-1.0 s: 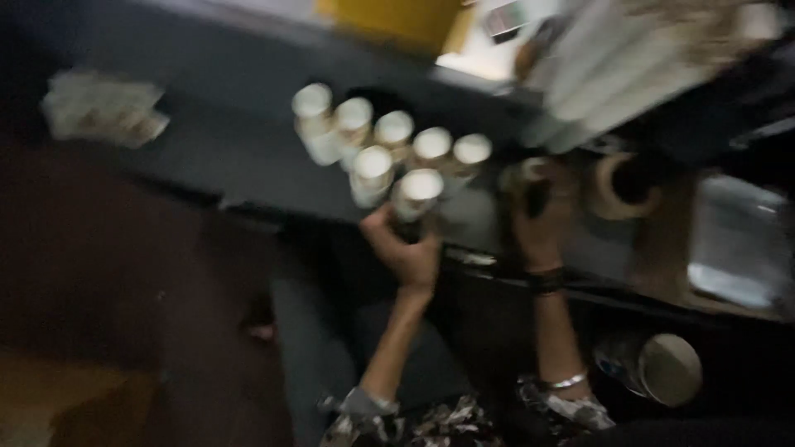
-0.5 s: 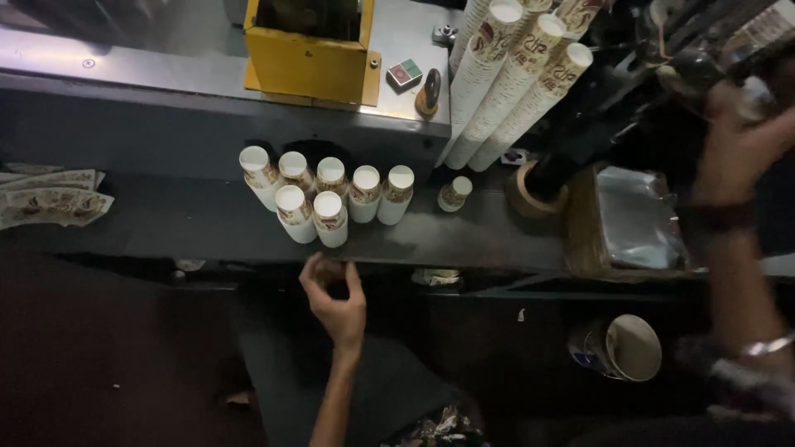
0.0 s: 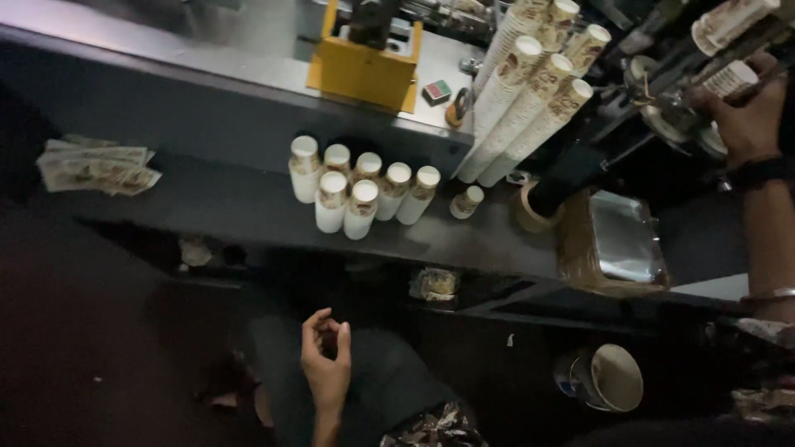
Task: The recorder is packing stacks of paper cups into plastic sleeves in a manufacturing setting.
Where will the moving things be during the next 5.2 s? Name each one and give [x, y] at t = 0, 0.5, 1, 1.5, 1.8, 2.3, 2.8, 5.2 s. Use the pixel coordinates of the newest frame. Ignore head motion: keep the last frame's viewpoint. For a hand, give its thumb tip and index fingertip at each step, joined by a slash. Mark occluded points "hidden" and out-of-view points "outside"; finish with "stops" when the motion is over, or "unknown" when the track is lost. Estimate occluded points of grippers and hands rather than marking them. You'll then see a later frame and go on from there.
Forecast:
short stack of printed paper cups: [728, 82] [557, 192] [336, 335] [336, 341] [339, 341] [337, 343] [335, 346] [304, 415]
left hand: [344, 326]/[329, 311] [332, 341]/[320, 326] [330, 347]/[317, 307] [322, 355]/[318, 317] [321, 353]/[320, 315] [317, 353]/[318, 317] [316, 355]/[320, 319] [300, 425]/[303, 389]

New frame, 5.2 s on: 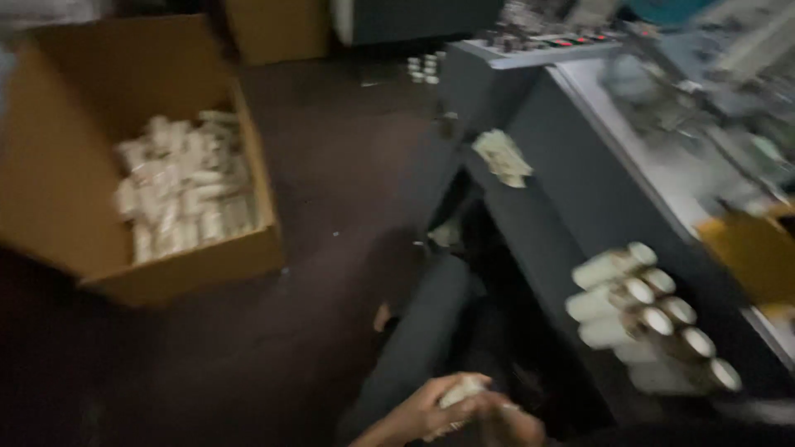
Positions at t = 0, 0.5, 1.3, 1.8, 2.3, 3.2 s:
short stack of printed paper cups: [460, 395] [453, 417] outside [541, 420] [487, 400] [483, 192]
single printed paper cup: hidden hidden outside [577, 416] [521, 397] [513, 128]
left hand: [470, 398]/[484, 383] [471, 386]/[465, 400] outside/[629, 442] [564, 420]/[580, 391] [509, 416]/[528, 382] [508, 154]/[496, 139]
right hand: [474, 406]/[474, 398] outside outside [565, 429]/[573, 417] [522, 426]/[522, 399] [495, 381]/[507, 365]

